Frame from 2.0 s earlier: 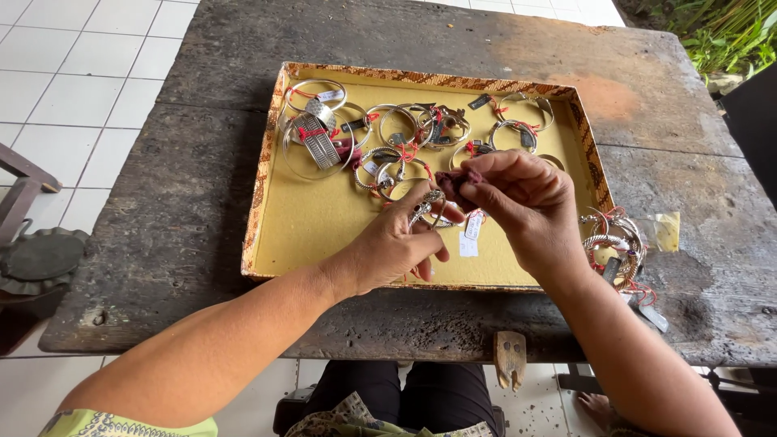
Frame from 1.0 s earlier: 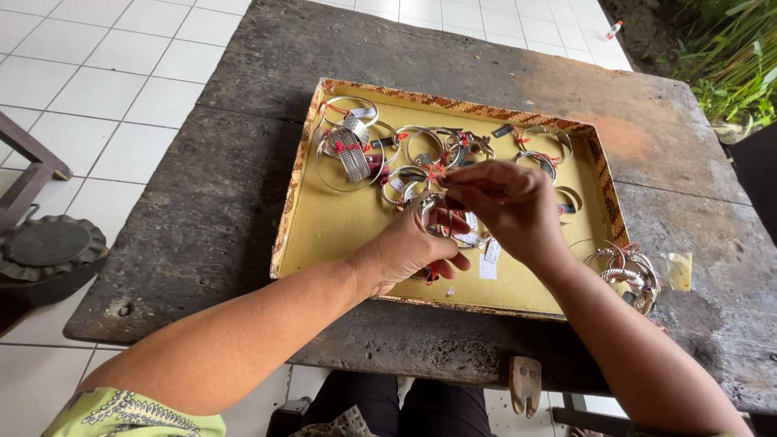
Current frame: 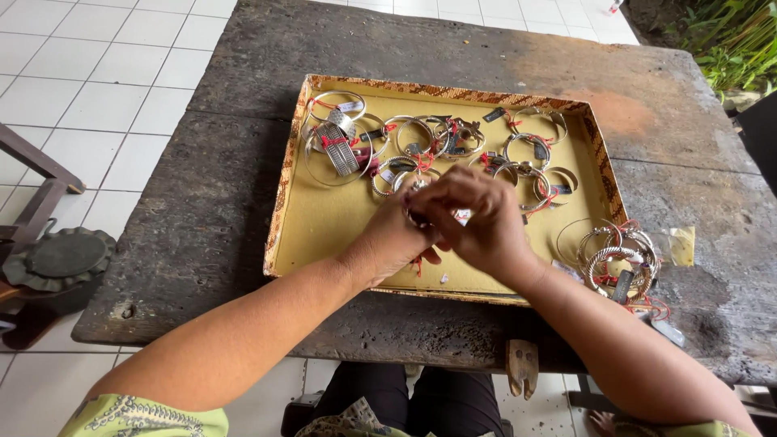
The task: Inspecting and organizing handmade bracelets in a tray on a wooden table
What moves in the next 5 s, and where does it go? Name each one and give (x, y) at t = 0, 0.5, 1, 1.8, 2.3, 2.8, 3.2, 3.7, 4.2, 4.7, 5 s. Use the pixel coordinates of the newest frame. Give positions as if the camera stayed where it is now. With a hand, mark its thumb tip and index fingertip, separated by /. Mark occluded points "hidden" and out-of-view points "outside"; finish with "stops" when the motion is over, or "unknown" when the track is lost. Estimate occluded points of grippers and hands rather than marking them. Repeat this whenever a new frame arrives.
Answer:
silver bracelet with red string and tag: (414, 209) (415, 209) (416, 191) (414, 194) (417, 193) (415, 204) (420, 193) (417, 208) (425, 195) stops
small maroon polishing cloth: (419, 216) (427, 201) hidden hidden hidden (421, 210) (424, 207) (427, 204) (451, 182) (444, 190) (446, 187)
left hand: (441, 234)/(428, 175) (438, 231)/(432, 178) (432, 226)/(433, 180) (428, 226)/(437, 179) (430, 231)/(433, 186) (433, 226)/(432, 177) (428, 225)/(432, 180) (431, 228)/(436, 181) (436, 221)/(451, 168) (432, 210)/(451, 163) (431, 211)/(446, 162)
right hand: (422, 203)/(414, 201) (425, 193)/(422, 186) (419, 209)/(408, 212) (417, 213)/(405, 218) (427, 207)/(410, 206) (428, 195)/(417, 197) (423, 211)/(408, 214) (429, 191)/(421, 187) (451, 171)/(443, 167) (442, 183)/(440, 179) (449, 176)/(443, 172)

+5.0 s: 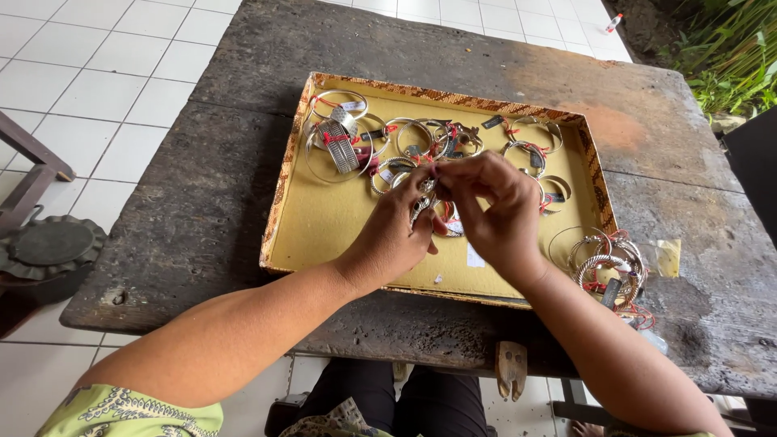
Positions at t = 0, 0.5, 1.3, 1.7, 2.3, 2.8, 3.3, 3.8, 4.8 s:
silver bracelet with red string and tag: (422, 200) (419, 206) (424, 199) (423, 212) (437, 190) (421, 190) (418, 187) (424, 180) (429, 187)
small maroon polishing cloth: (443, 189) (434, 194) (461, 182) (463, 189) (466, 198) (449, 219) (437, 187) (450, 210) (444, 225)
left hand: (427, 213)/(444, 166) (427, 217)/(446, 173) (423, 207)/(451, 160) (427, 216)/(456, 190) (425, 166)/(440, 168) (419, 161)/(435, 158) (421, 164)/(432, 158) (435, 171)/(439, 148) (435, 177)/(444, 159)
right hand: (447, 179)/(441, 175) (442, 186)/(433, 181) (463, 173)/(457, 162) (438, 199)/(420, 188) (444, 206)/(447, 190) (438, 209)/(439, 194) (429, 194)/(432, 169) (434, 189)/(434, 189) (426, 226)/(437, 215)

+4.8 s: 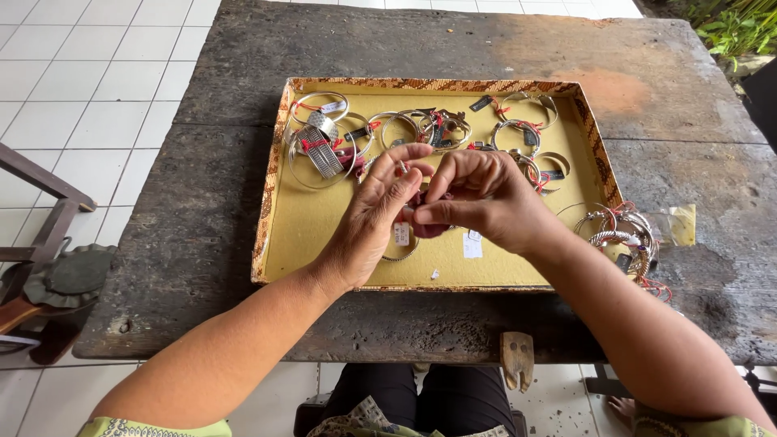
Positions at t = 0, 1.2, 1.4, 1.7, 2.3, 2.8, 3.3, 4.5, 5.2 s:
silver bracelet with red string and tag: (410, 182) (413, 192) (399, 183) (419, 162) (432, 153) (439, 159) (443, 177) (428, 189) (426, 188)
small maroon polishing cloth: (430, 220) (453, 195) (424, 202) (452, 169) (460, 170) (471, 136) (449, 165) hidden hidden
left hand: (414, 172)/(425, 151) (398, 155)/(422, 133) (386, 153)/(407, 145) (389, 148)/(407, 166) (404, 164)/(423, 169) (393, 154)/(408, 163) (410, 167)/(424, 179) (411, 172)/(421, 182) (417, 176)/(426, 198)
right hand: (412, 224)/(422, 210) (441, 177)/(442, 164) (409, 211)/(405, 188) (439, 177)/(434, 154) (441, 166)/(444, 157) (474, 122)/(471, 105) (441, 153)/(434, 156) (430, 172)/(416, 159) (436, 167)/(416, 153)

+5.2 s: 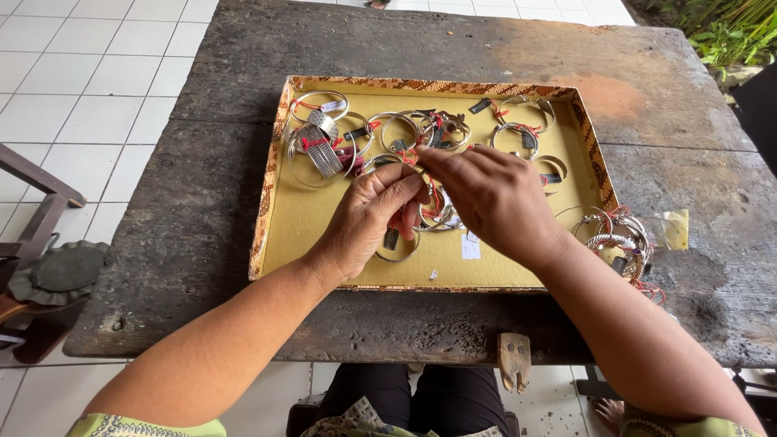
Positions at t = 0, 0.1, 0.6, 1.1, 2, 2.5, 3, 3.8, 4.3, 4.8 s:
silver bracelet with red string and tag: (427, 188) (428, 192) (434, 173) (432, 174) (433, 180) (435, 191) (438, 161) (427, 196) (433, 207) (431, 174)
left hand: (419, 176)/(427, 198) (420, 177)/(426, 199) (420, 179)/(429, 197) (422, 182)/(431, 199) (424, 182)/(435, 186) (427, 184)/(434, 197) (425, 175)/(442, 175) (420, 175)/(423, 198) stops
right hand: (438, 167)/(419, 153) (438, 179)/(414, 163) (442, 172)/(430, 160) (441, 166)/(428, 155) (440, 164)/(433, 152) (438, 169)/(419, 155) (437, 161)/(419, 166) (435, 176)/(415, 158) (435, 190)/(441, 190) (440, 169)/(436, 161)

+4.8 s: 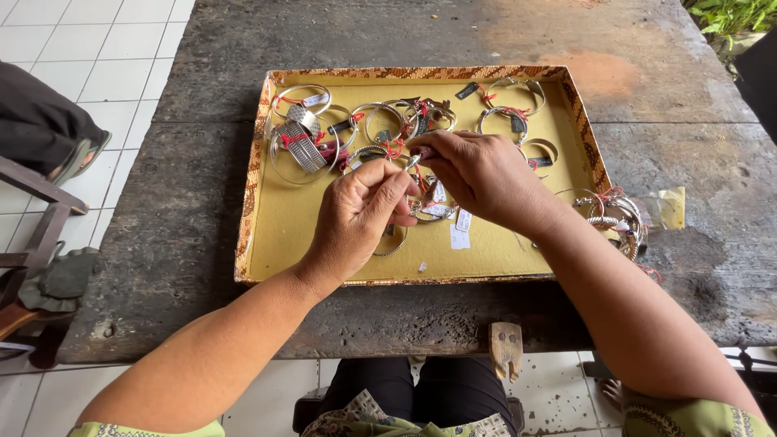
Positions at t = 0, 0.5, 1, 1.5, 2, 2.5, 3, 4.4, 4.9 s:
silver bracelet with red string and tag: (414, 165) (428, 163) (418, 177) (424, 171) (430, 176) (423, 185) (429, 171) (435, 177) (427, 173)
left hand: (402, 174)/(411, 193) (411, 181)/(416, 204) (415, 187)/(422, 212) (421, 194)/(426, 218) (422, 197)/(422, 219) (415, 191)/(430, 213) (423, 196)/(431, 223) (427, 202)/(427, 227) (413, 191)/(426, 218)
right hand: (423, 160)/(419, 152) (422, 151)/(408, 145) (418, 159)/(405, 145) (423, 155)/(406, 147) (415, 158)/(402, 158) (422, 158)/(409, 149) (419, 154)/(409, 142) (418, 158)/(404, 165) (423, 157)/(411, 146)

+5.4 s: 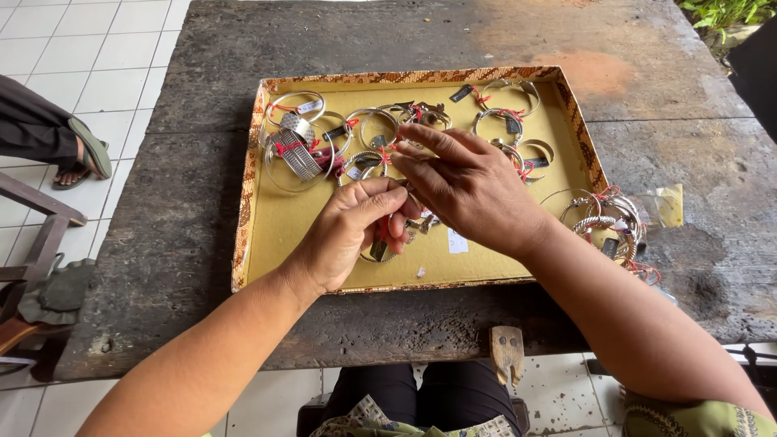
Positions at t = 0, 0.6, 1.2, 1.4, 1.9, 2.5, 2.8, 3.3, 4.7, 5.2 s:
silver bracelet with red string and tag: (408, 191) (415, 180) (427, 176) (408, 181) (429, 180) (429, 181) (413, 181) (430, 180) (431, 178) (418, 181)
left hand: (401, 190)/(415, 211) (408, 195)/(419, 220) (415, 203)/(417, 222) (402, 185)/(416, 210) (417, 205)/(416, 225) (415, 206)/(419, 226) (407, 192)/(421, 215) (419, 203)/(423, 224) (420, 204)/(428, 222) (407, 201)/(416, 216)
right hand: (409, 175)/(398, 163) (416, 168)/(397, 157) (410, 161)/(391, 171) (411, 173)/(397, 155) (408, 157)/(382, 160) (411, 160)/(387, 165) (416, 168)/(400, 150) (411, 171)/(391, 173) (408, 160)/(387, 159) (417, 165)/(398, 152)

